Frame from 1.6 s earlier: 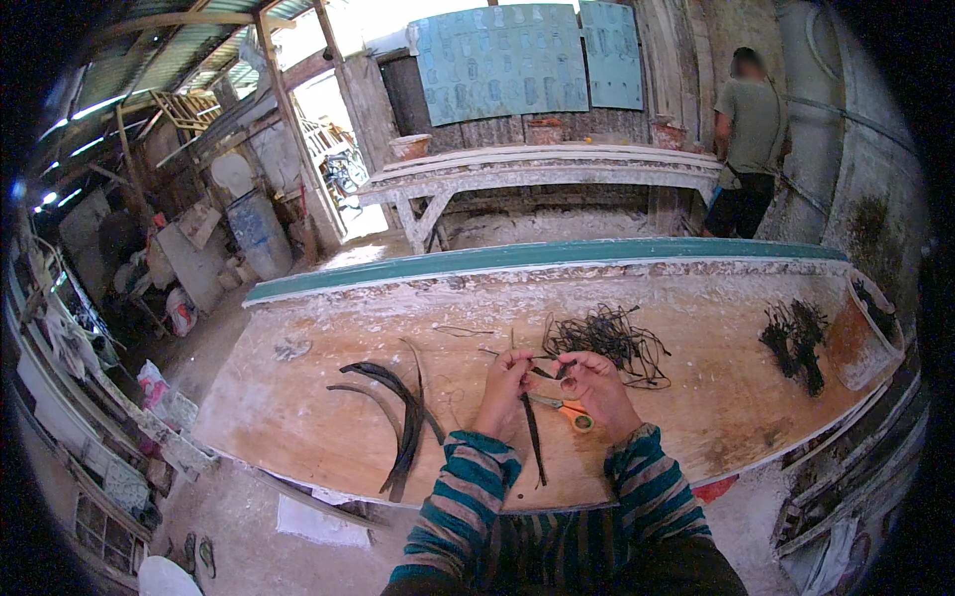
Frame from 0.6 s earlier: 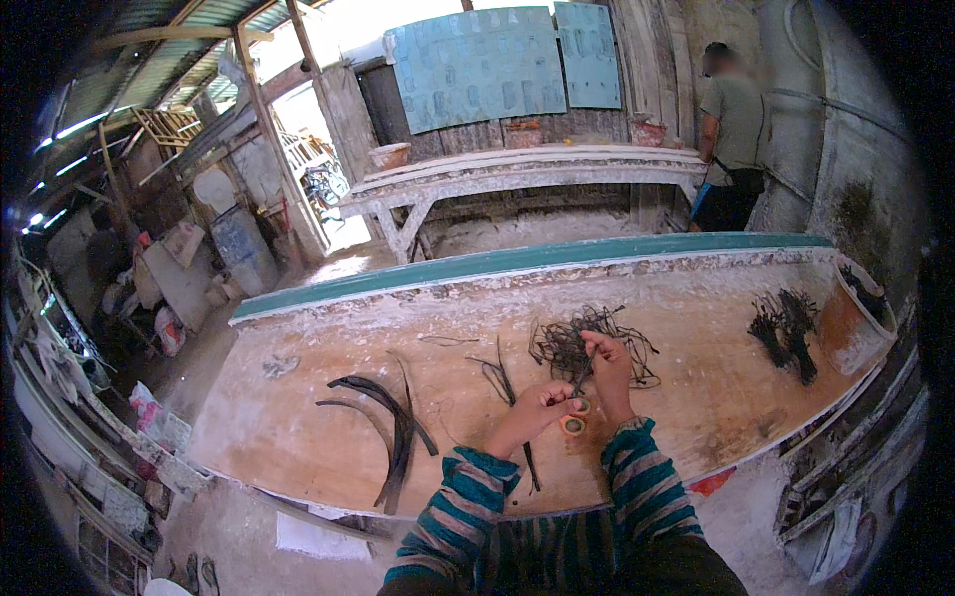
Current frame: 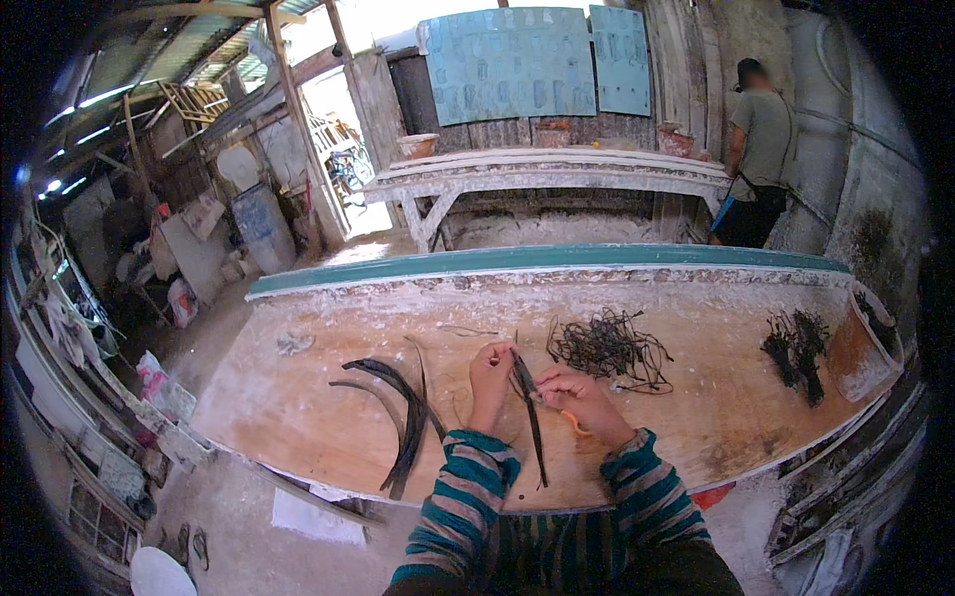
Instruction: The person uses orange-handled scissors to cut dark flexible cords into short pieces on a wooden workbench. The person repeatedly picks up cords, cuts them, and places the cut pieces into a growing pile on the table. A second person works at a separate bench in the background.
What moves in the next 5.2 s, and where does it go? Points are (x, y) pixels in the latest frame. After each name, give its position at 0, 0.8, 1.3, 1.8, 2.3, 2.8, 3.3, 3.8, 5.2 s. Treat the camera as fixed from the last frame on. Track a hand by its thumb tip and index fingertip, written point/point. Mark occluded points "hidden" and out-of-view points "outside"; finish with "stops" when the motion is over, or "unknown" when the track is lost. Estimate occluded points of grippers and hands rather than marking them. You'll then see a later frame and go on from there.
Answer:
black rubber cord: (524, 374) (558, 366) (599, 372) (547, 357) (532, 373) (563, 367) (586, 366) (529, 371) (588, 369)
left hand: (511, 349)/(514, 344) (550, 371)/(552, 366) (593, 395)/(583, 403) (529, 346)/(523, 349) (519, 351)/(521, 349) (554, 368)/(551, 369) (571, 395)/(569, 395) (518, 347)/(518, 349) (584, 397)/(580, 400)
right hand: (546, 396)/(540, 390) (571, 367)/(574, 363) (606, 339)/(603, 330) (567, 367)/(566, 363) (543, 400)/(543, 398) (573, 358)/(582, 360) (596, 346)/(598, 340) (544, 393)/(541, 390) (592, 341)/(593, 333)

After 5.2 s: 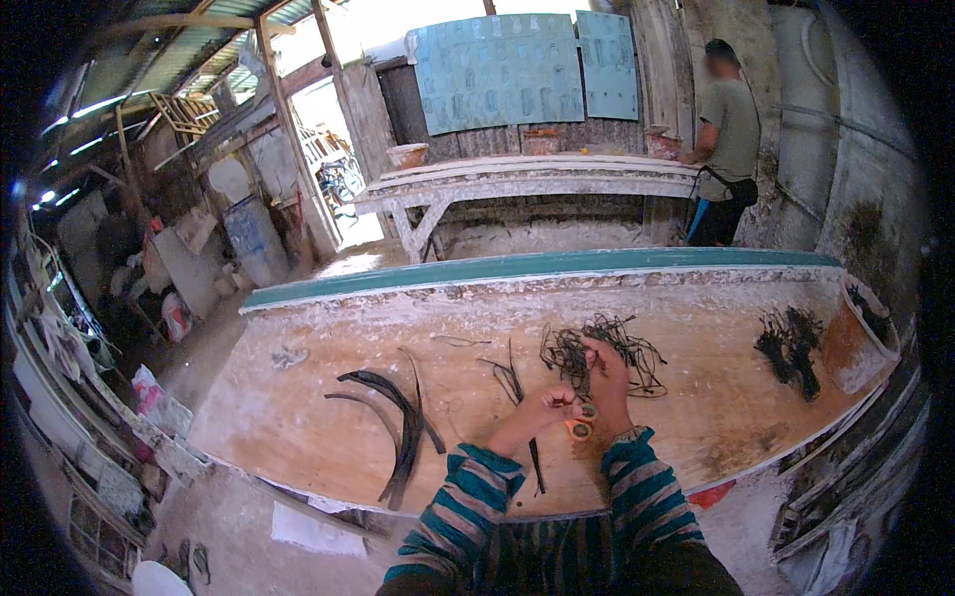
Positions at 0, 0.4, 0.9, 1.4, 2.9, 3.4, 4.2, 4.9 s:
black rubber cord: (582, 378) (548, 370) (522, 389) (555, 374) (520, 385) (517, 385) (515, 391) (585, 362)
left hand: (579, 406)/(575, 410) (528, 366)/(526, 371) (515, 367)/(516, 368) (551, 384)/(552, 385) (510, 359)/(507, 356) (502, 363)/(501, 361) (494, 356)/(496, 361) (514, 380)/(506, 384)
right hand: (586, 351)/(586, 343) (571, 369)/(572, 369) (535, 415)/(528, 412) (565, 375)/(573, 372) (544, 396)/(532, 398) (531, 404)/(533, 404) (543, 397)/(546, 398) (597, 356)/(603, 351)

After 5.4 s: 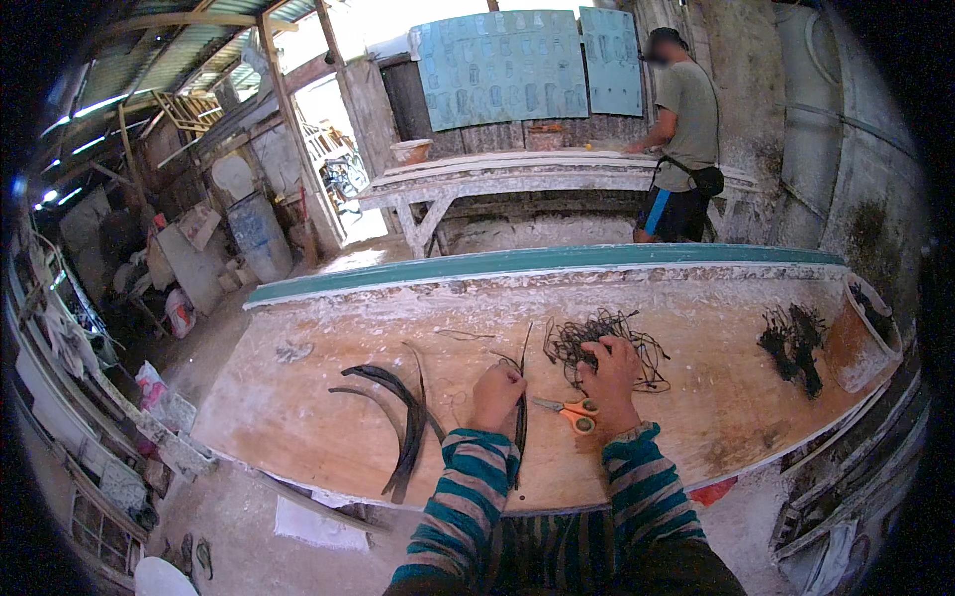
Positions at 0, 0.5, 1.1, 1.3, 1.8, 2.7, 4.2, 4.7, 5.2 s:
black rubber cord: (522, 405) (521, 399) (554, 375) (563, 370) (579, 332) (570, 336) (534, 351) (526, 354) (516, 359)
left hand: (525, 379)/(516, 382) (520, 367)/(513, 367) (552, 378)/(556, 370) (553, 381)/(556, 377) (516, 350)/(516, 344) (497, 353)/(495, 351) (544, 371)/(546, 367) (542, 369)/(542, 363) (510, 349)/(510, 350)
right hand: (583, 366)/(589, 347) (569, 378)/(568, 362) (580, 350)/(572, 343) (603, 338)/(594, 340) (670, 329)/(660, 319) (649, 342)/(645, 330) (557, 377)/(553, 378) stops

